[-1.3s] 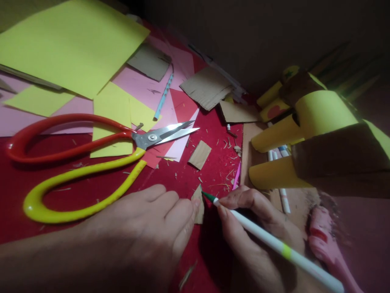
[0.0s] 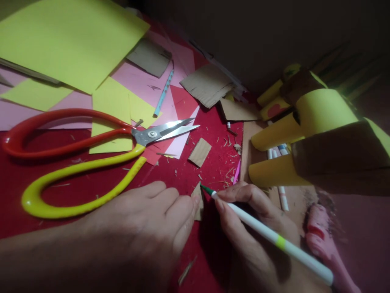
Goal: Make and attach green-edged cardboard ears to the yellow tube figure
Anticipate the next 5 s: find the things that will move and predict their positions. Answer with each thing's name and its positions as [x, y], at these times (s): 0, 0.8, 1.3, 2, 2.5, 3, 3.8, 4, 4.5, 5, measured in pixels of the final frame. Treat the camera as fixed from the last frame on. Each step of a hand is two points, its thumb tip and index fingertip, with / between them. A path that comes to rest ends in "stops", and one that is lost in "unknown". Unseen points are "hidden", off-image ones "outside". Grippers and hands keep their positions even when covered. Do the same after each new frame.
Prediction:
white marker with green tip: [266, 232] [274, 238] [284, 240] [291, 254] [301, 252] [300, 250] [265, 244] [263, 243] [273, 254] [268, 246]
left hand: [184, 218]/[200, 200] [175, 222]/[191, 210] [181, 233]/[207, 195] [172, 252]/[238, 228] [182, 258]/[257, 248] [179, 229]/[201, 207] [190, 226]/[207, 202] [176, 211]/[188, 208] [179, 215]/[191, 205] [183, 214]/[195, 203]
right hand: [214, 197]/[218, 208] [221, 204]/[225, 214] [227, 196]/[227, 194] [231, 218]/[230, 236] [252, 210]/[247, 225] [236, 212]/[243, 228] [218, 207]/[221, 220] [219, 205]/[221, 214] [218, 211]/[225, 231] [215, 207]/[221, 223]

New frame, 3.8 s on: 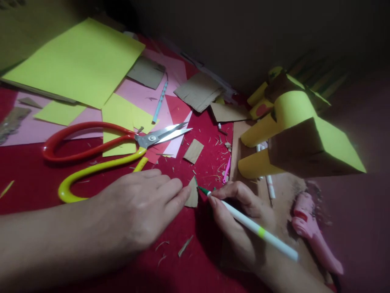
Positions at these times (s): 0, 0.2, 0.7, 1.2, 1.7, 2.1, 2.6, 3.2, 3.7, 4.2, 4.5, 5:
white marker with green tip: [247, 222] [248, 223] [252, 228] [248, 222] [254, 225] [259, 227] [257, 227] [260, 230] [261, 231] [259, 228] [257, 226] [262, 231]
left hand: [187, 213]/[201, 193] [174, 200]/[185, 199] [176, 202]/[187, 197] [179, 201]/[191, 194] [176, 200]/[183, 200] [177, 200]/[182, 203] [177, 200]/[185, 201] [177, 201]/[184, 204] [176, 202]/[184, 202] [178, 201]/[185, 201] [176, 199]/[184, 201] [177, 200]/[187, 198]
right hand: [209, 196]/[212, 207] [211, 195]/[213, 204] [210, 200]/[214, 214] [207, 197]/[212, 208] [212, 197]/[216, 209] [212, 200]/[221, 211] [211, 202]/[219, 209] [212, 203]/[220, 213] [211, 204]/[220, 214] [211, 200]/[217, 212] [210, 200]/[216, 211] [213, 203]/[220, 215]

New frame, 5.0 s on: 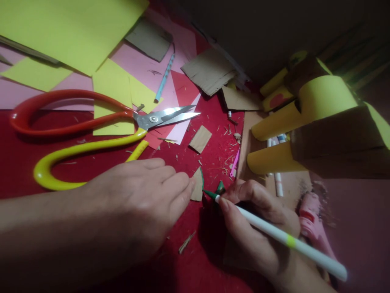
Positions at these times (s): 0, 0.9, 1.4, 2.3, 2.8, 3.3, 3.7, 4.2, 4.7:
left hand: [182, 192]/[190, 189] [182, 193]/[190, 189] [174, 192]/[188, 190] [161, 184]/[185, 191] [163, 186]/[183, 192] [168, 186]/[186, 192] [183, 195]/[188, 191] [181, 194]/[189, 192] [176, 193]/[185, 194]
right hand: [218, 198]/[226, 210] [220, 196]/[224, 209] [217, 201]/[226, 214] [221, 203]/[229, 210] [219, 202]/[229, 210] [220, 207]/[229, 216] [224, 198]/[227, 208] [220, 207]/[229, 218] [224, 204]/[230, 216]

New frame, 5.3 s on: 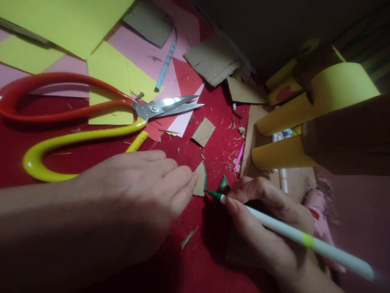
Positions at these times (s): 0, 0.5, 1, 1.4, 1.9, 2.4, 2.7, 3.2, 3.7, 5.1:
white marker with green tip: [289, 232] [293, 234] [292, 234] [292, 232] [291, 232] [287, 232] [292, 230] [286, 231] [284, 228] [283, 222]
left hand: [165, 188]/[188, 187] [171, 187]/[186, 189] [175, 187]/[181, 194] [170, 184]/[186, 190] [169, 185]/[187, 189] [171, 188]/[189, 187] [173, 188]/[189, 184] [173, 187]/[188, 185] [177, 191]/[187, 188] [176, 186]/[185, 192]
right hand: [227, 198]/[234, 208] [226, 205]/[236, 216] [226, 202]/[236, 213] [226, 203]/[235, 215] [228, 201]/[237, 211] [227, 201]/[233, 209] [230, 199]/[236, 212] [223, 199]/[232, 211] [220, 192]/[230, 207] [229, 187]/[236, 193]

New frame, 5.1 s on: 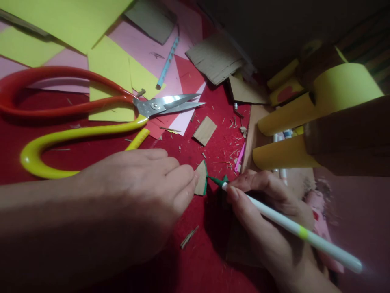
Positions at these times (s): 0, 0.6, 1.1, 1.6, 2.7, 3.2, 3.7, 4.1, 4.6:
white marker with green tip: [285, 222] [285, 225] [279, 219] [275, 215] [273, 218] [271, 211] [265, 211] [261, 207] [266, 210]
left hand: [176, 185]/[185, 191] [178, 185]/[190, 187] [184, 187]/[190, 187] [186, 200]/[194, 183] [185, 188]/[188, 189] [182, 192]/[183, 192] [185, 191]/[185, 192] [183, 187]/[184, 193] unknown
right hand: [230, 187]/[237, 193] [224, 191]/[235, 197] [226, 186]/[233, 191] [227, 183]/[231, 186] [224, 186]/[229, 185] [226, 183]/[225, 187] [224, 183]/[222, 187] [220, 180]/[220, 184] [223, 182]/[222, 188]

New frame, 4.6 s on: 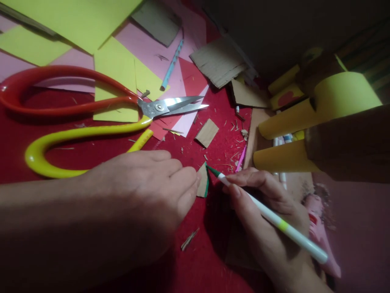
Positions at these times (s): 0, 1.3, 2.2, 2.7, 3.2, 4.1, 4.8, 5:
white marker with green tip: [268, 213] [276, 221] [277, 222] [281, 223] [283, 227] [283, 229] [286, 236] [288, 237]
right hand: [224, 185]/[224, 190] [236, 190]/[238, 192] [233, 192]/[236, 194] [237, 189]/[235, 200] [237, 195]/[234, 205] [232, 198]/[230, 210] [234, 201]/[234, 213] [228, 208]/[232, 216]

